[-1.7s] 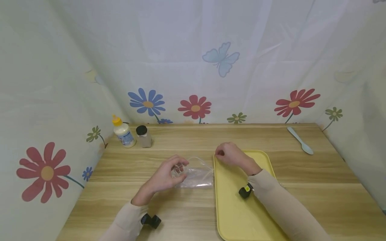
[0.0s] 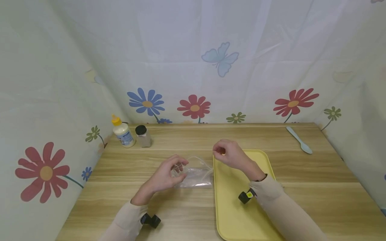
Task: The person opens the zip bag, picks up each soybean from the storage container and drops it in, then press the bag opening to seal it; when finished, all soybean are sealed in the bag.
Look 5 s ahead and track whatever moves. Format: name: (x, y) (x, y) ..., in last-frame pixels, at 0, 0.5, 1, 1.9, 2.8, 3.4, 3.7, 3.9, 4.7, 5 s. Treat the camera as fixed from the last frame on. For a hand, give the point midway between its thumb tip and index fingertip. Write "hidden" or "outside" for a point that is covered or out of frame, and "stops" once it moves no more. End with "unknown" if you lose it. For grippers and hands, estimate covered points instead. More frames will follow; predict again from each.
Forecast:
soybean: (213, 153) (210, 154) (204, 157) (201, 157) hidden hidden hidden hidden hidden hidden
right hand: (210, 152) (206, 155) (201, 157) (198, 157) (203, 154) (207, 152) (209, 152) (210, 153) (213, 154) (215, 155)

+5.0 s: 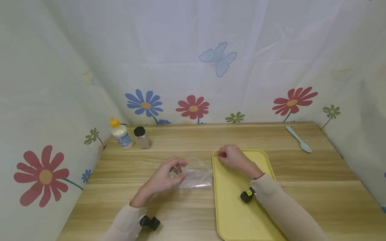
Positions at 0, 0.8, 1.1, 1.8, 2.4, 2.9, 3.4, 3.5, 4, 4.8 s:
soybean: hidden hidden hidden (218, 158) (216, 157) (214, 155) (211, 155) (211, 155) (207, 157) (201, 161)
right hand: (214, 156) (213, 158) (213, 158) (213, 157) (213, 157) (211, 155) (208, 155) (208, 155) (203, 157) (198, 162)

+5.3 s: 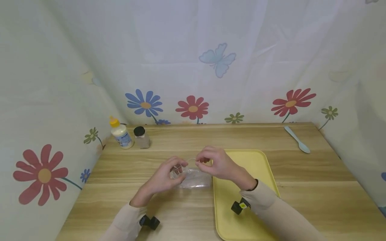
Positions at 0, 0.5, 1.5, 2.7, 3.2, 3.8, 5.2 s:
right hand: (193, 163) (192, 163) (204, 152) (213, 150) (215, 152) stops

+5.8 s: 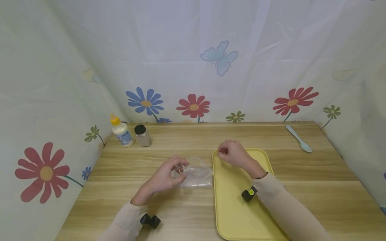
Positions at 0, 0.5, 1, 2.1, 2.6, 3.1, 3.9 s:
soybean: (218, 153) (213, 156) (207, 160) hidden hidden hidden hidden
right hand: (215, 152) (210, 155) (203, 161) (201, 160) (203, 157) (207, 154) (212, 154)

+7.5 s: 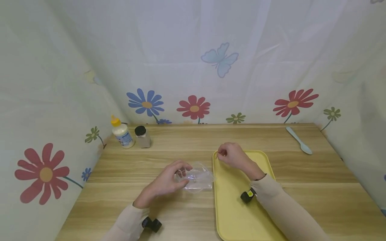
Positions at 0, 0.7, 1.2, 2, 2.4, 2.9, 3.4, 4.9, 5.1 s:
soybean: (218, 155) (216, 154) (214, 156) (206, 158) (200, 162) (199, 162) hidden hidden hidden
right hand: (214, 154) (213, 154) (211, 155) (202, 159) (197, 163) (196, 163) (201, 159) (210, 153) (212, 153)

